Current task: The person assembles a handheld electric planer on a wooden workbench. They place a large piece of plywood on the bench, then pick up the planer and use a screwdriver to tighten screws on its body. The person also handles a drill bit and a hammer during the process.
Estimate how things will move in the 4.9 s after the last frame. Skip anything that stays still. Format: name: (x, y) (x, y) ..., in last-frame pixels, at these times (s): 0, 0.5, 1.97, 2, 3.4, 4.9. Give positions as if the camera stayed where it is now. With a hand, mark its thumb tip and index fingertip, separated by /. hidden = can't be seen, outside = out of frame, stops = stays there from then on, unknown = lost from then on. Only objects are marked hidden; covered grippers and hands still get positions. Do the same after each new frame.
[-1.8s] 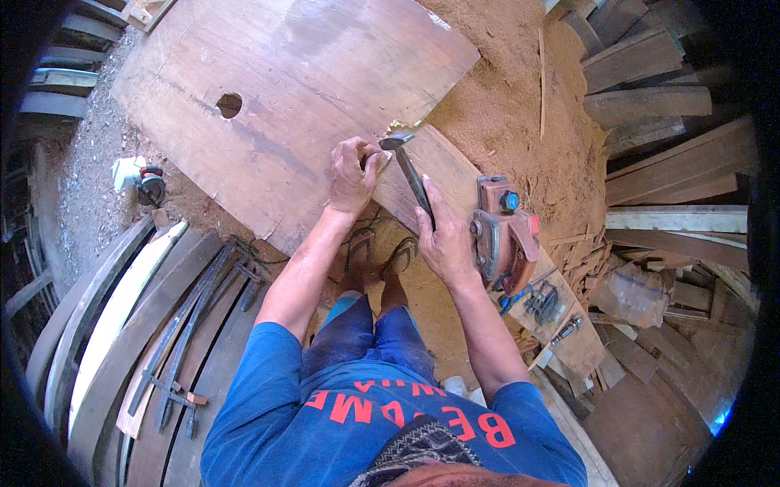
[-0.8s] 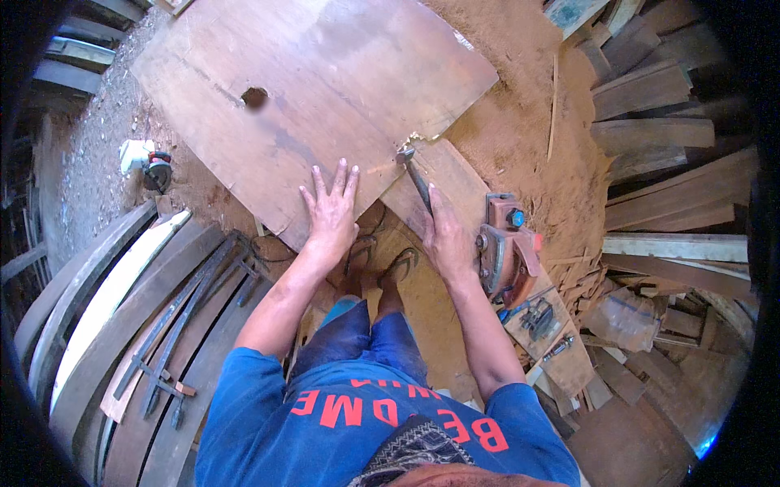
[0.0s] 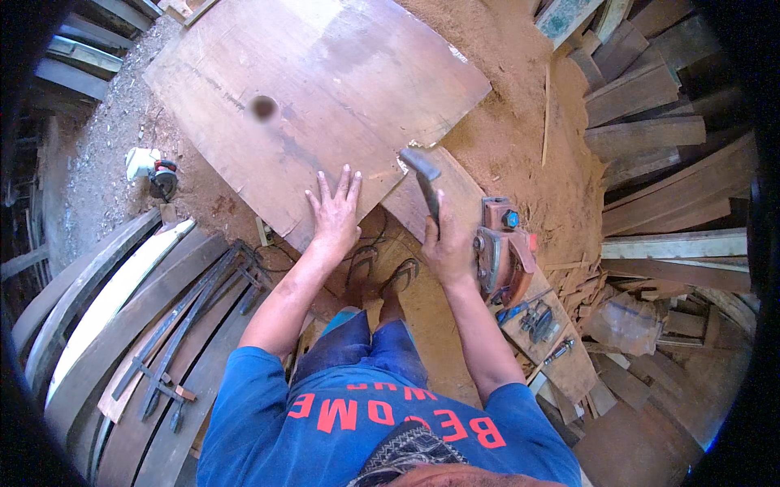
hammer with dark handle: (425, 183) (425, 203) (554, 371) stops
metal drill chuck with spindle: (559, 351) (559, 351) (559, 351) (559, 351) (512, 356) (610, 425)
left hand: (355, 228)/(356, 175) (355, 227)/(359, 173) (341, 310)/(335, 291) (342, 311)/(337, 292) (540, 416)/(560, 376) unknown
right hand: (429, 215)/(437, 186) (430, 241)/(443, 217) (542, 325)/(544, 321) (538, 321)/(540, 317) (558, 414)/(576, 398) unknown

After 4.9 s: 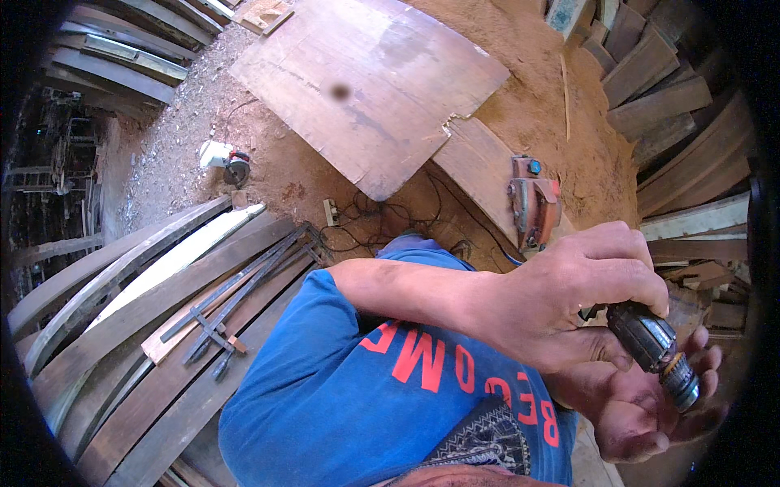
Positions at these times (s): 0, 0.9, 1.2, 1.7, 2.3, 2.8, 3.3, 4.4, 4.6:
metal drill chuck with spindle: (646, 341) (623, 332) (463, 138) (467, 151) (432, 123) (439, 130) (441, 136) stops
left hand: (622, 357)/(653, 310) (582, 338)/(610, 283) (466, 154)/(459, 142) (469, 160)/(458, 155) (414, 130)/(402, 127) (418, 139)/(405, 136) stops

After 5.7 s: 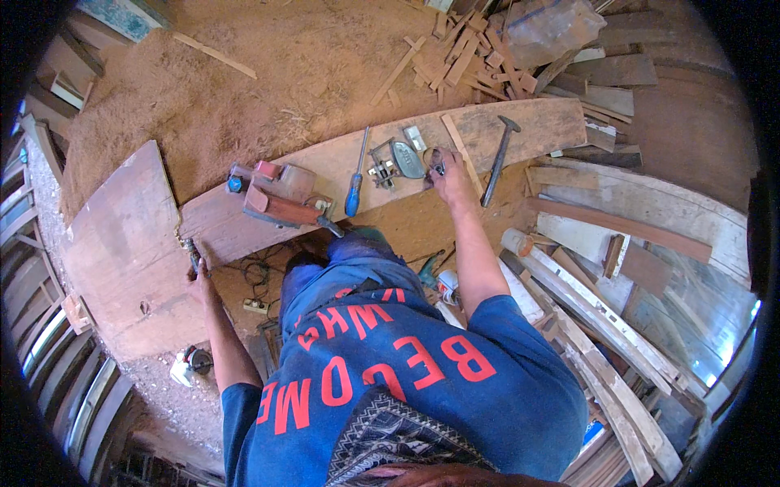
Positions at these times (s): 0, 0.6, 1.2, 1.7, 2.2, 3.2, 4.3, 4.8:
metal drill chuck with spindle: (194, 254) (196, 254) (196, 249) (192, 257) (165, 281) (127, 284) (123, 292) (123, 292)
round metal pulley disc: (435, 162) (436, 160) (432, 165) (447, 161) (299, 133) (124, 268) stops
left hand: (200, 258)/(195, 263) (202, 257)/(198, 262) (204, 254)/(199, 257) (199, 260)/(196, 265) (170, 283)/(168, 287) (129, 282)/(133, 288) (156, 316)/(148, 317) (183, 315)/(171, 311)
right hand: (434, 174)/(441, 149) (432, 170)/(445, 157) (430, 168)/(438, 161) (444, 162)/(451, 154) (307, 146)/(299, 128) (129, 262)/(127, 259) (315, 105)/(326, 100) (374, 165)/(375, 156)

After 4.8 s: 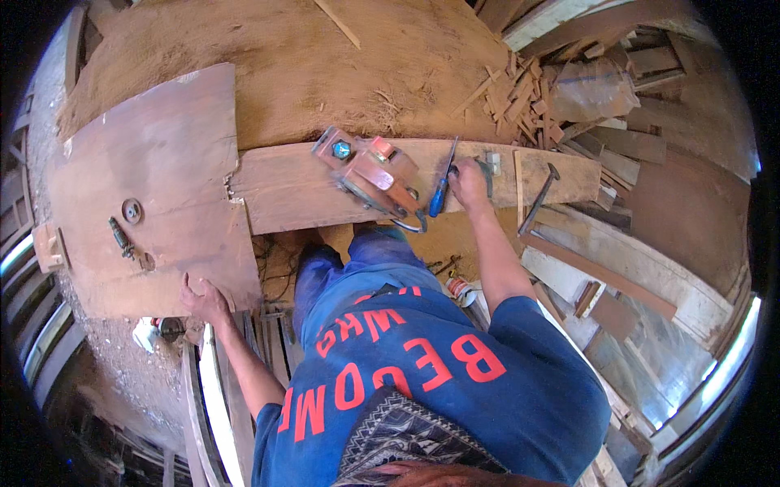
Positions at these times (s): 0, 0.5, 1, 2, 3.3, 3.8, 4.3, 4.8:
red electric planer: (369, 172) (369, 172) (369, 172) (364, 171) (198, 174) (199, 186) (192, 188) (192, 188)
left hand: (200, 281)/(185, 274) (206, 283)/(192, 278) (228, 308)/(216, 304) (290, 273)/(281, 262) (205, 238)/(198, 244) (235, 247)/(224, 234) (305, 295)/(297, 283) (327, 289)/(327, 282)
right hand: (453, 174)/(455, 166) (362, 119)/(361, 110) (136, 212)/(134, 206) (367, 182)/(367, 151) (197, 153)/(195, 154) (182, 220)/(183, 194) (410, 257)/(412, 255) (390, 312)/(388, 309)

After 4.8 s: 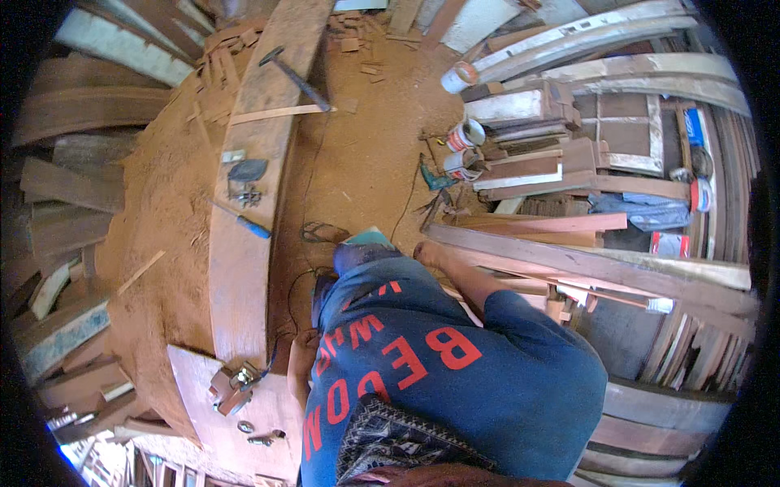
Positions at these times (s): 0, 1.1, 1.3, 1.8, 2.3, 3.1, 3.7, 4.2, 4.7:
long screwdriver with dark grey handle: hidden hidden hidden hidden hidden hidden hidden (428, 135) (352, 317)
left hand: (319, 338)/(319, 332) (337, 279)/(341, 275) (342, 266)/(344, 265) (358, 241)/(348, 243) (336, 260)/(329, 265) (366, 237)/(361, 243) (401, 176)/(393, 175) (432, 147)/(425, 153) (347, 313)/(354, 295)
right hand: (415, 259)/(415, 257) (452, 174)/(452, 178) (453, 167)/(452, 171) (430, 196)/(426, 198) (459, 150)/(460, 154) (467, 135)/(473, 134) (468, 119)/(467, 118) (430, 117)/(425, 121) (275, 207)/(286, 214)

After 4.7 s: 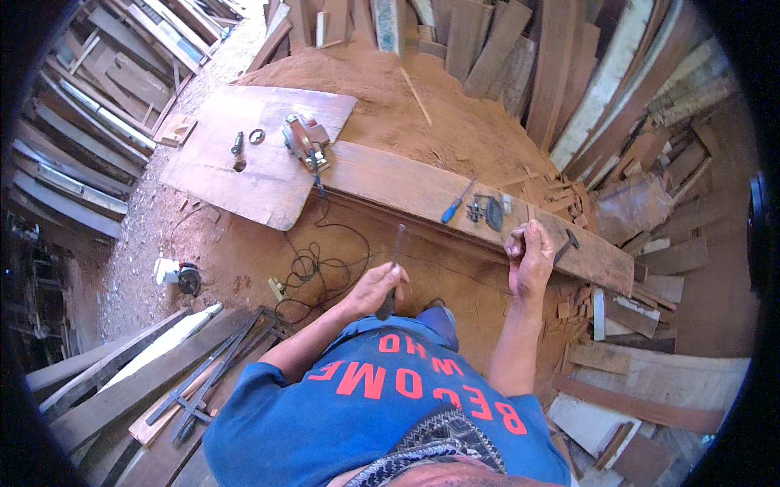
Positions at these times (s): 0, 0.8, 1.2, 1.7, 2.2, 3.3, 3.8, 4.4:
red electric planer: (306, 141) (306, 138) (307, 146) (289, 166) (295, 161) (303, 151) (291, 147) (290, 147)
long screwdriver with dark grey handle: (392, 275) (379, 166) (360, 153) (310, 118) (303, 108) (303, 91) (306, 87) (302, 82)
left hand: (401, 271)/(409, 281) (319, 159)/(311, 161) (311, 141)/(304, 146) (262, 163)/(268, 161) (262, 158)/(270, 160) (271, 149)/(283, 152) (259, 149)/(270, 151) (259, 151)/(270, 151)
right hand: (519, 229)/(512, 235) (393, 180)/(397, 175) (371, 164)/(379, 157) (325, 118)/(327, 110) (314, 104)/(317, 102) (314, 87)/(314, 82) (298, 96)/(300, 94) (287, 100)/(290, 100)

